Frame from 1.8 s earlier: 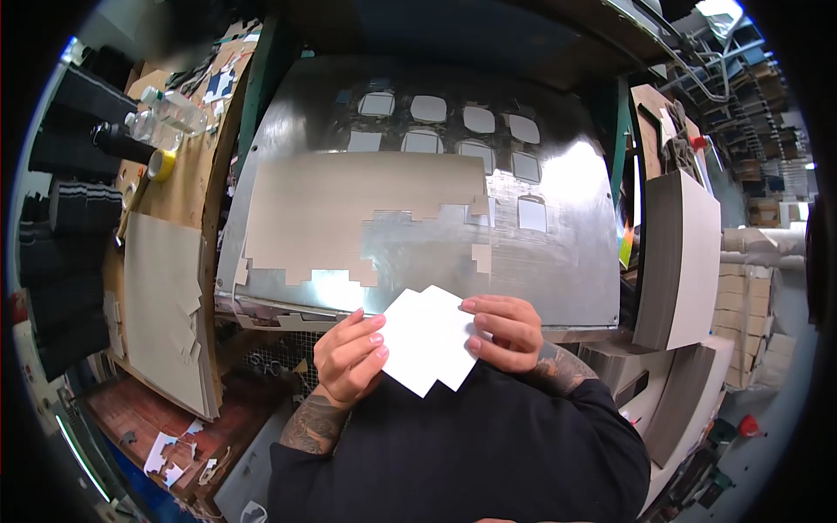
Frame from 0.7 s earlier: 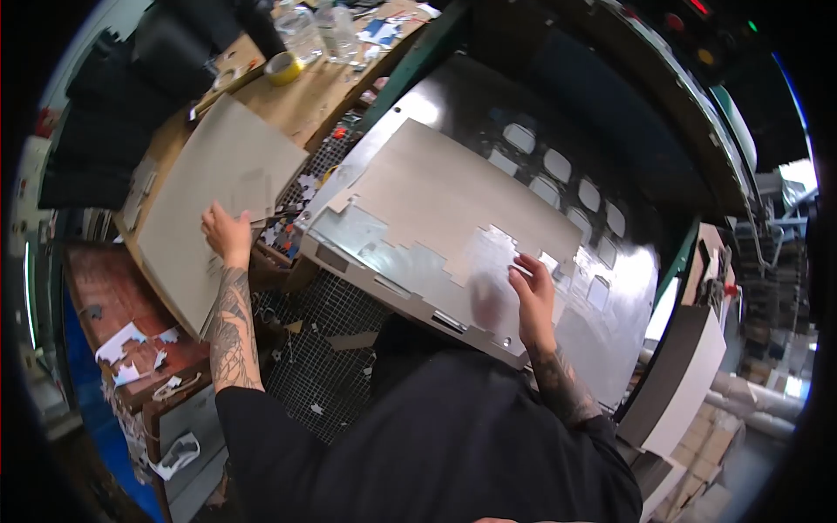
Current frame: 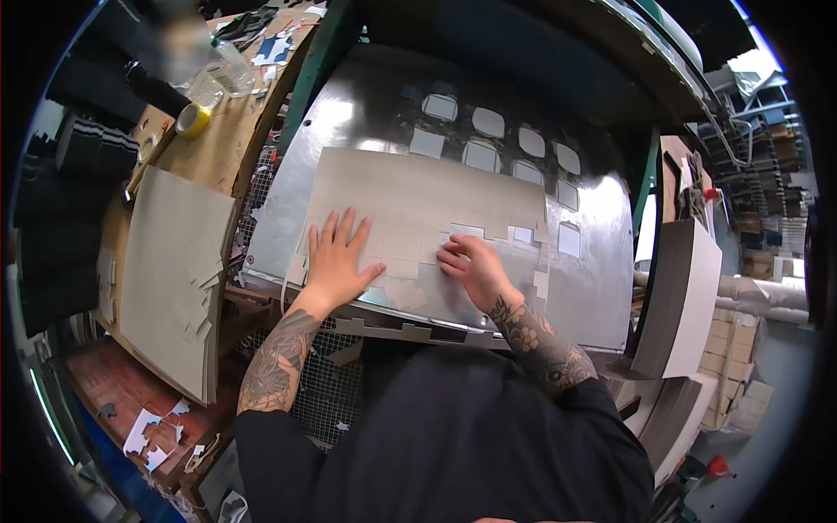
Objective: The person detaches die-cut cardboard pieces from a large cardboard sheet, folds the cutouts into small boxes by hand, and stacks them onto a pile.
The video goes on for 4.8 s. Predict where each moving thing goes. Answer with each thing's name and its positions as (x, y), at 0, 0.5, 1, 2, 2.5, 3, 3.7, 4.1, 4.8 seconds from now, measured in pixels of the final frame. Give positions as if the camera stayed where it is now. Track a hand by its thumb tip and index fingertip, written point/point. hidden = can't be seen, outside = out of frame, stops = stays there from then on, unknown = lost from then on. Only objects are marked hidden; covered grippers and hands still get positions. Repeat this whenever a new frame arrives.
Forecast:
cross-shaped cardboard box blank: (403, 251) (414, 258) (477, 318) (488, 297) (506, 347) (503, 351) (487, 347) (210, 249) (204, 268)
left hand: (380, 267)/(364, 219) (388, 303)/(372, 237) (458, 305)/(471, 294) (477, 319)/(458, 269) (484, 352)/(483, 352) (476, 351)/(473, 354) (457, 352)/(450, 348) (204, 272)/(198, 271) (327, 254)/(309, 223)
right hand: (460, 234)/(453, 238) (433, 268)/(432, 278) (514, 324)/(484, 292) (523, 303)/(532, 279) (547, 341)/(560, 344) (544, 351)/(555, 355) (509, 346)/(530, 345) (461, 289)/(467, 261) (399, 233)/(391, 236)

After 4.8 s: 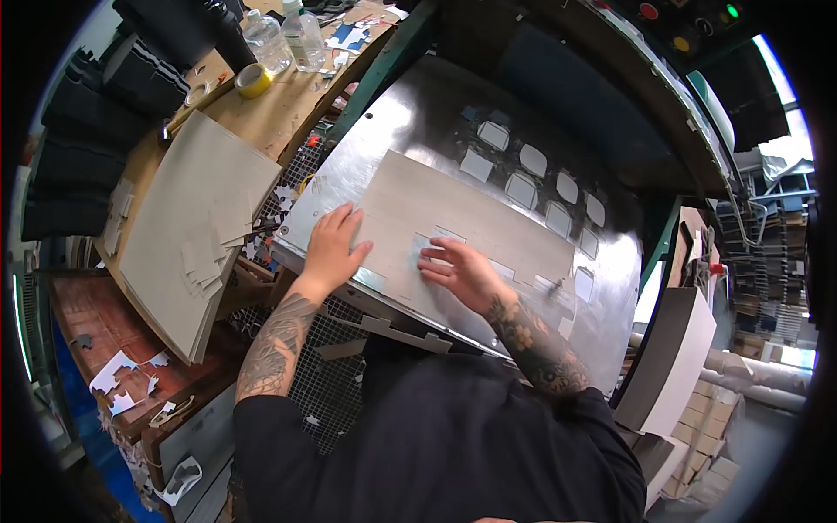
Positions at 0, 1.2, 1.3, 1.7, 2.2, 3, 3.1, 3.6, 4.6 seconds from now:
large die-cut cardboard sheet: (455, 216) (460, 217) (460, 217) (460, 217) (460, 217) (460, 217) (460, 217) (460, 217) (474, 222)
cardboard box blank with narrow flaps: (383, 248) (365, 253) (376, 260) (494, 336) (524, 333) (516, 333) (510, 347) (488, 342) (251, 235)
left hand: (365, 244)/(357, 210) (329, 263)/(330, 260) (340, 266)/(339, 264) (461, 321)/(466, 317) (504, 372)/(504, 308) (476, 325)/(472, 318) (470, 344)/(462, 343) (447, 342)/(444, 343) (514, 262)/(520, 220)
right hand: (443, 241)/(432, 242) (422, 330)/(421, 296) (420, 338)/(419, 295) (518, 354)/(491, 327) (547, 344)/(519, 294) (534, 344)/(544, 347) (532, 356)/(541, 360) (506, 344)/(524, 346) (584, 240)/(579, 245)

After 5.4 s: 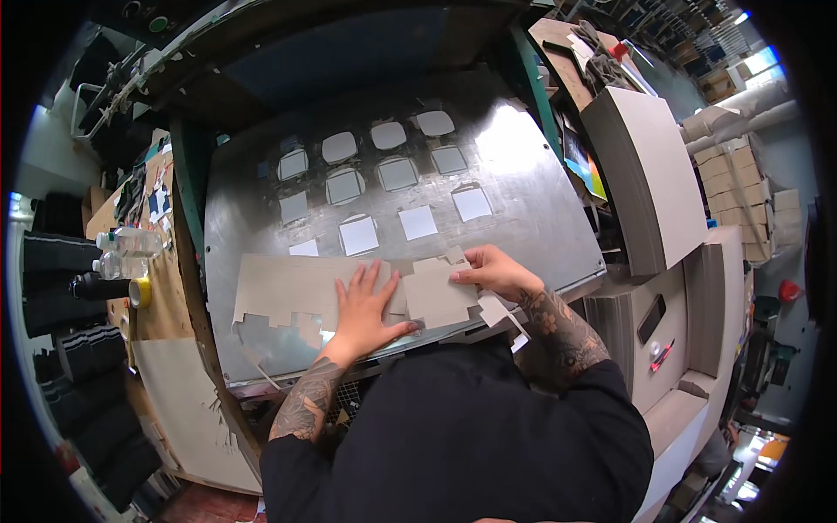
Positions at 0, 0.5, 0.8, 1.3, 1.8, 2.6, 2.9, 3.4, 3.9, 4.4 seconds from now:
large die-cut cardboard sheet: (333, 288) (327, 271) (327, 271) (327, 271) (327, 271) (327, 271) (327, 271) (327, 271) (327, 271) (343, 273)
cardboard box blank with narrow flaps: (439, 292) (405, 292) (439, 309) (437, 322) (440, 323) (437, 335) (420, 355) (247, 344) (199, 420) hidden
left hand: (412, 329)/(395, 275) (379, 310)/(383, 314) (400, 324)/(413, 319) (400, 327)/(420, 301) (439, 356)/(408, 309) (394, 346)/(390, 354) (387, 371)/(378, 379) (257, 365)/(244, 362) (242, 334)/(218, 322) (368, 306)/(342, 257)
right hand: (452, 276)/(446, 273) (484, 247)/(493, 222) (484, 303)/(477, 306) (473, 320)/(450, 255) (475, 316)/(446, 288) (478, 332)/(487, 335) (464, 354)/(474, 358) (377, 327)/(371, 299) (394, 258)/(396, 251) (406, 249)/(405, 253)

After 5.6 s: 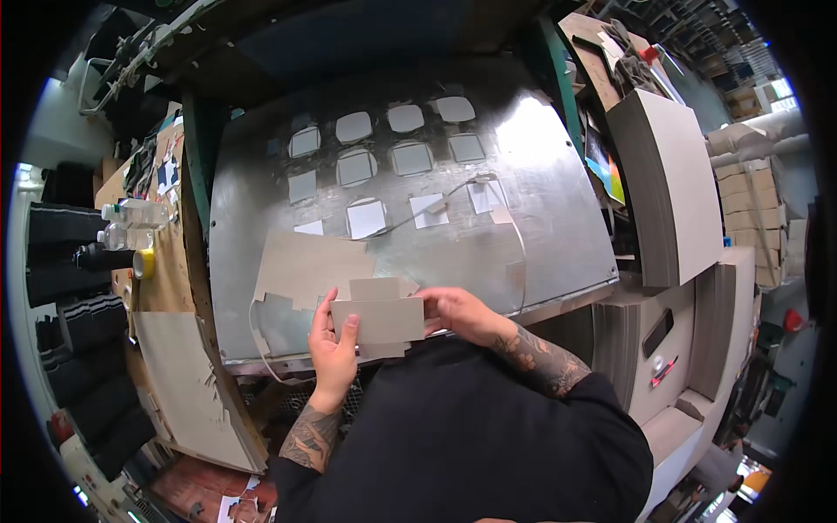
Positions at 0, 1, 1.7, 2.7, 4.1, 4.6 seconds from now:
cross-shaped cardboard box blank: (378, 318) (414, 336) (412, 306) (367, 362) (197, 403) (196, 403)
left hand: (355, 314)/(337, 288) (420, 377)/(385, 324) (399, 341)/(362, 287) (347, 369)/(334, 380) (199, 408)/(193, 422) (323, 288)/(302, 247)
right hand: (423, 309)/(408, 309) (443, 328)/(415, 287) (448, 289)/(430, 289) (409, 349)/(422, 355) (371, 271)/(371, 251) (378, 252)/(380, 253)

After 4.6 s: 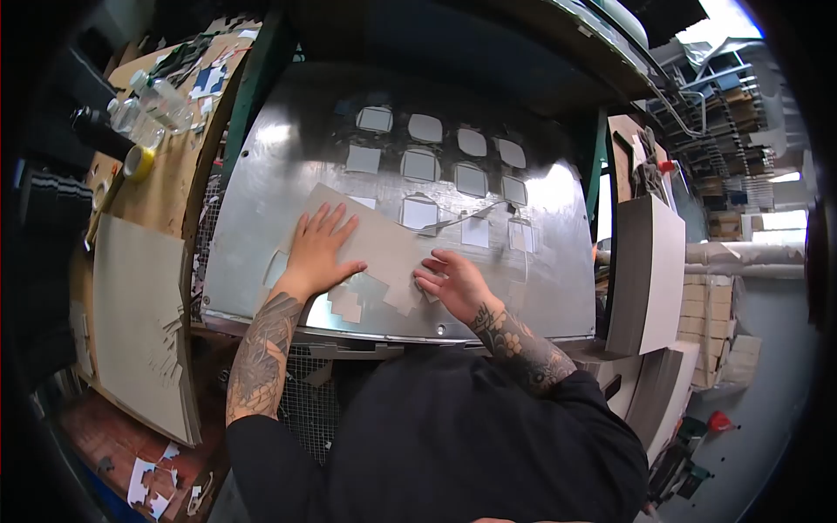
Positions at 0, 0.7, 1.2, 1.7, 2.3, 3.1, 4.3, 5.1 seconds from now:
large die-cut cardboard sheet: (364, 248) (346, 262) (364, 250) stops
cardboard box blank with narrow flaps: (392, 255) (415, 289) (414, 296) (419, 306) (434, 299) (487, 318) (465, 346) (160, 295)
left hand: (362, 266)/(355, 218) (378, 305)/(379, 266) (392, 301)/(389, 290) (403, 300)/(399, 283) (397, 281)/(406, 291) (491, 362)/(465, 286) (434, 347)/(425, 349) (152, 291)/(131, 290)
right hand: (439, 251)/(432, 252) (432, 296)/(426, 292) (440, 325)/(428, 291) (440, 302)/(431, 289) (455, 305)/(447, 292) (511, 318)/(489, 280) (493, 339)/(511, 341) (424, 262)/(420, 251)

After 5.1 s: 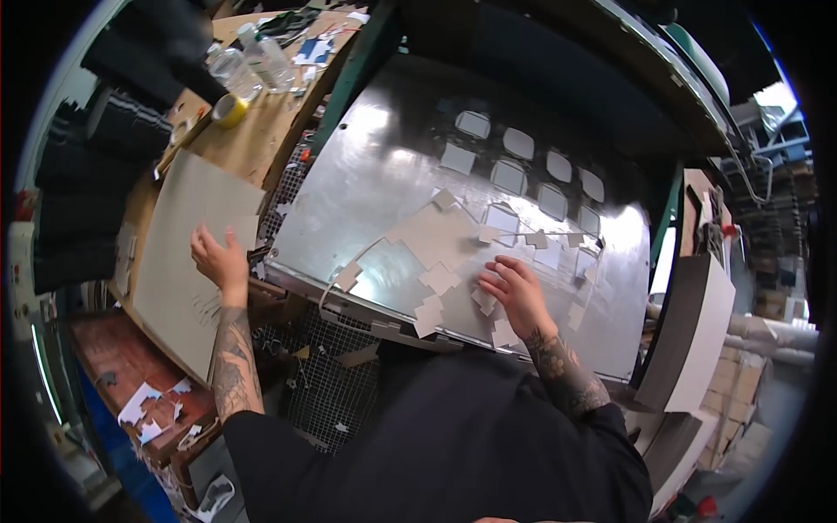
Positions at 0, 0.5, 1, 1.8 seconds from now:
large die-cut cardboard sheet: (442, 242) (443, 295) (490, 304) (553, 390)
cross-shaped cardboard box blank: (438, 238) (454, 252) (490, 345) (520, 438)
left hand: (221, 229)/(199, 223) (416, 267)/(420, 233) (443, 344)/(461, 320) (509, 480)/(519, 437)
right hand: (500, 267)/(497, 256) (478, 258)/(470, 258) (503, 355)/(506, 335) (537, 456)/(555, 401)

